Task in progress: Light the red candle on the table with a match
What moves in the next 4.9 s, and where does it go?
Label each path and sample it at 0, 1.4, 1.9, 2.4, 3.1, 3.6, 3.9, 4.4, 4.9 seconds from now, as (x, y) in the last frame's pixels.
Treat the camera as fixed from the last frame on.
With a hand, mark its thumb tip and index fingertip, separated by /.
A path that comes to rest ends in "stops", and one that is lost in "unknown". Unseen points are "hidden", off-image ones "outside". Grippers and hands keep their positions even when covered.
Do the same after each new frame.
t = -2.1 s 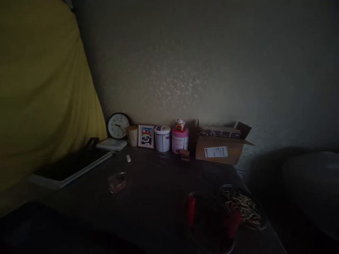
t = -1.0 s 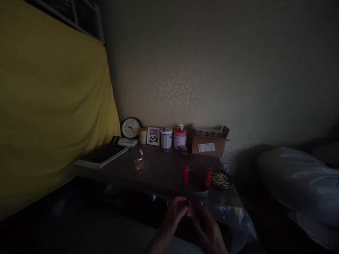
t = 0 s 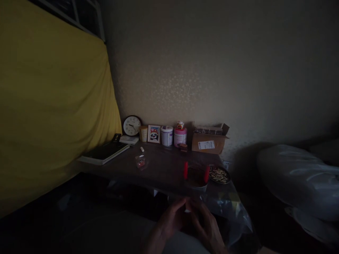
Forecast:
small matchbox: (188, 207) (190, 210) (189, 220) (186, 224) (187, 225) (186, 226) (185, 224) (184, 220) (184, 216)
left hand: (185, 199)/(192, 199) (187, 201)/(194, 200) (190, 209)/(195, 216) (188, 213)/(193, 224) (189, 214)/(193, 227) (190, 213)/(192, 228) (190, 212)/(194, 225) (186, 210)/(192, 217) (184, 207)/(191, 209)
right hand: (193, 214)/(190, 203) (196, 212)/(193, 205) (198, 212)/(191, 210) (196, 217)/(193, 223) (197, 222)/(193, 224) (197, 222)/(195, 225) (198, 221)/(195, 222) (201, 219)/(193, 216) (201, 214)/(192, 210)

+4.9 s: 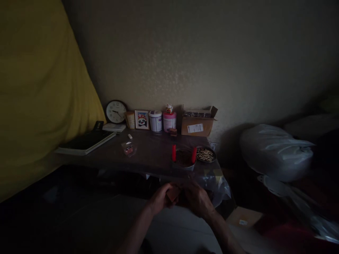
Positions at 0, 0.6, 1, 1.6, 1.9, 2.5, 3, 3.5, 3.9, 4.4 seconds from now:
small matchbox: (173, 193) (172, 190) (171, 188) (171, 188) (171, 187) (170, 185) (173, 184) (177, 181) stops
left hand: (173, 186)/(179, 187) (171, 182)/(177, 179) (171, 181)/(176, 181) (172, 180)/(175, 181) (171, 179)/(172, 183) (169, 179)/(171, 179) (171, 178)/(174, 179) (179, 182)/(180, 176) stops
right hand: (188, 189)/(180, 187) (183, 187)/(183, 189) (179, 188)/(179, 190) (177, 189)/(177, 190) (178, 186)/(180, 188) (181, 183)/(181, 183) (173, 190)/(173, 181) (183, 182)/(181, 178) stops

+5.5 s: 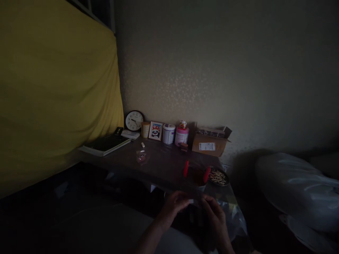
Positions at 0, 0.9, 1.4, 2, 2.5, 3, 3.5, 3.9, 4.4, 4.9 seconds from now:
small matchbox: (188, 201) (189, 202) (189, 202) (188, 200) (180, 189) (178, 186) stops
left hand: (188, 201)/(189, 196) (189, 201)/(190, 197) (189, 202)/(190, 197) (187, 199)/(188, 196) (179, 188)/(181, 186) (176, 185)/(179, 183) (177, 186)/(179, 184) (178, 187)/(181, 185) (177, 187)/(181, 184) (178, 185)/(178, 184)
right hand: (203, 201)/(201, 198) (202, 201)/(199, 199) (202, 202)/(199, 198) (201, 202)/(198, 200) (196, 192)/(194, 188) (191, 192)/(188, 186) (189, 193)/(185, 186) (189, 193)/(186, 186) (190, 193)/(186, 187) (192, 195)/(187, 189)

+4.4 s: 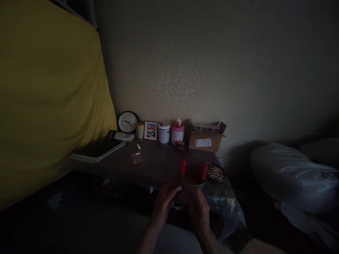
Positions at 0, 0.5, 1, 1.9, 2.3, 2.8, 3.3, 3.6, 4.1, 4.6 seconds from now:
small matchbox: (177, 189) (175, 187) (172, 185) stops
wooden match: hidden hidden (196, 183) (195, 180) (193, 176) (191, 168) (191, 164) (189, 161) stops
left hand: (175, 189)/(178, 186) (175, 187)/(176, 186) (171, 185)/(173, 183) stops
right hand: (188, 194)/(184, 188) (190, 196)/(185, 190) (200, 187)/(198, 185) (199, 184)/(197, 182) (197, 178)/(194, 178) (194, 170)/(192, 169) (194, 166)/(193, 165) (193, 164)/(192, 164) (192, 162)/(191, 163) (191, 162)/(190, 163)

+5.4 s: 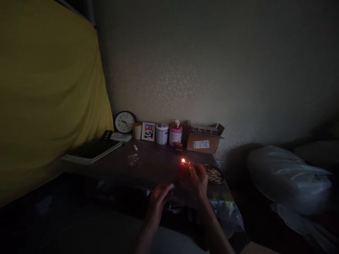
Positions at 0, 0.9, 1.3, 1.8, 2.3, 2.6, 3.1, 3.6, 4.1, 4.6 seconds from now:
small matchbox: (169, 187) (170, 189) (171, 188) (171, 189) (172, 189) (172, 188) (173, 190) (175, 191) (186, 204) (186, 206)
wooden match: (186, 162) (210, 206) (207, 214) (219, 204) (222, 193) (222, 190) (221, 185) hidden hidden hidden
left hand: (168, 187)/(169, 187) (167, 187)/(170, 185) (169, 189)/(171, 186) (168, 188)/(170, 187) (169, 188)/(171, 188) (168, 188)/(170, 188) (170, 189)/(171, 189) (172, 190)/(174, 191) (185, 202)/(183, 201) (188, 207)/(185, 202)
right hand: (191, 165)/(190, 166) (218, 202)/(220, 207) (212, 210)/(212, 215) (222, 203)/(224, 209) (229, 195)/(226, 195) (248, 195)/(243, 199) (227, 185)/(225, 185) (223, 181)/(220, 181) (191, 209)/(186, 203) (190, 210)/(187, 205)

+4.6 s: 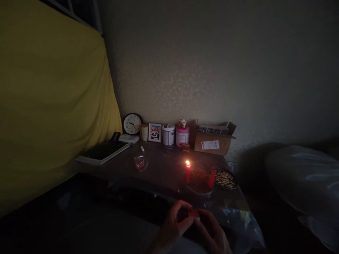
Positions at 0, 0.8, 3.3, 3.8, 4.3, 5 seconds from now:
left hand: (195, 216)/(192, 210) (195, 223)/(195, 212) unknown

